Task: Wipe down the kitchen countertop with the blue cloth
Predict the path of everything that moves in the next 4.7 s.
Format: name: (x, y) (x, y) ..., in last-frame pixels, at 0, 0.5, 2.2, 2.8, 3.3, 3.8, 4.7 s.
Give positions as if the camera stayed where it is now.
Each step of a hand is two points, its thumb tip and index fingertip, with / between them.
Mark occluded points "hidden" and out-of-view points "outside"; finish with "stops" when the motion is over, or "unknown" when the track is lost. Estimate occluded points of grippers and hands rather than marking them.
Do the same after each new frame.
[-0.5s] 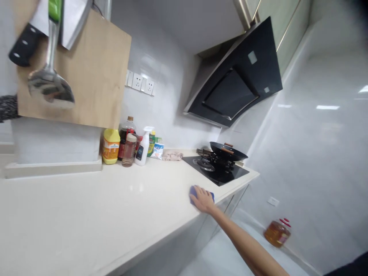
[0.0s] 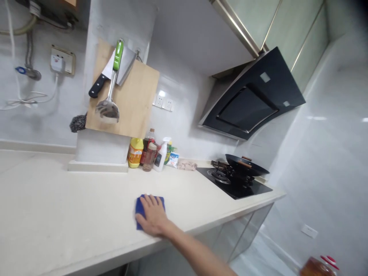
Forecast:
blue cloth: (149, 211) (78, 233) (116, 228) (77, 218) (83, 218) (84, 223) (58, 228)
right hand: (136, 216)/(141, 198) (48, 249)/(65, 215) (98, 243)/(100, 216) (56, 234)/(61, 210) (62, 235)/(65, 213) (62, 240)/(64, 218) (26, 257)/(26, 230)

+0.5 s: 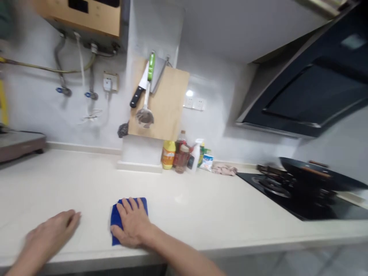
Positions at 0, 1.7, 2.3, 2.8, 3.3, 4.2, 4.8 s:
blue cloth: (129, 220) (158, 223) (127, 207) (132, 208) (132, 212) (116, 213) (83, 208)
right hand: (111, 228)/(119, 203) (144, 232)/(144, 209) (115, 217)/(116, 198) (118, 219)/(119, 201) (119, 223)/(118, 205) (99, 230)/(97, 210) (62, 221)/(68, 203)

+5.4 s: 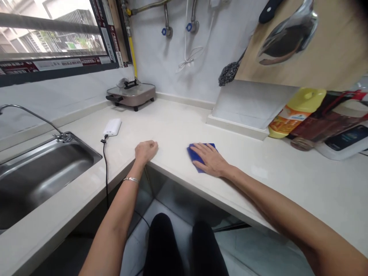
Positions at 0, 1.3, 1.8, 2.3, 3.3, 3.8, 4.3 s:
blue cloth: (202, 156) (249, 177) (182, 150) (163, 134) (210, 140) (271, 180) (333, 238)
right hand: (194, 162)/(191, 149) (238, 182)/(235, 161) (172, 155)/(170, 143) (155, 137)/(154, 129) (200, 142)/(201, 133) (261, 185)/(256, 166) (312, 236)/(307, 207)

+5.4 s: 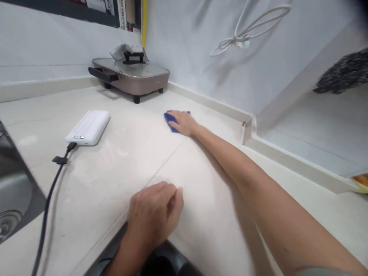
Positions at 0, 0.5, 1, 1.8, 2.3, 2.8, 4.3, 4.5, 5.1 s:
blue cloth: (177, 120) (222, 118) (226, 134) (237, 180) (217, 123) (175, 111) (270, 260) (212, 192) (197, 122)
left hand: (178, 191)/(170, 209) (177, 190)/(171, 208) (173, 186)/(165, 203) (177, 235)/(188, 224) (173, 241)/(187, 225) (181, 229)/(190, 228) (175, 243)/(186, 229) (176, 246)/(187, 226) (174, 251)/(186, 227)
right hand: (167, 122)/(167, 113) (213, 115)/(216, 111) (213, 132)/(218, 125) (228, 187)/(221, 163) (205, 120)/(212, 117) (163, 110)/(169, 105) outside/(246, 243) (209, 210)/(192, 180) (188, 123)/(188, 116)

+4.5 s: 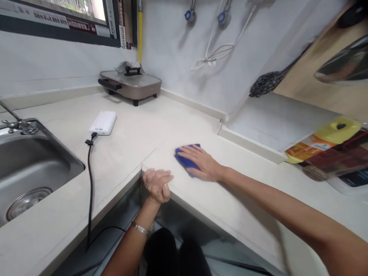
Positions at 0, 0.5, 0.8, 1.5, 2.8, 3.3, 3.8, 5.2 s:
blue cloth: (189, 159) (184, 119) (202, 121) (251, 206) outside outside outside (347, 205)
right hand: (187, 169)/(177, 153) (177, 120)/(177, 115) (192, 120)/(197, 116) (238, 220)/(230, 189) outside outside (362, 212)/(367, 201) (321, 189)/(333, 189)

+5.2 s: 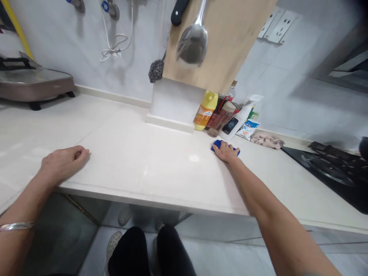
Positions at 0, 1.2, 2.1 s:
blue cloth: (224, 149) (197, 158) (107, 125)
left hand: (87, 151)/(82, 158) (70, 155)/(72, 157) (72, 156)/(73, 160)
right hand: (212, 144)/(219, 142) (192, 161)/(193, 150) (98, 127)/(104, 119)

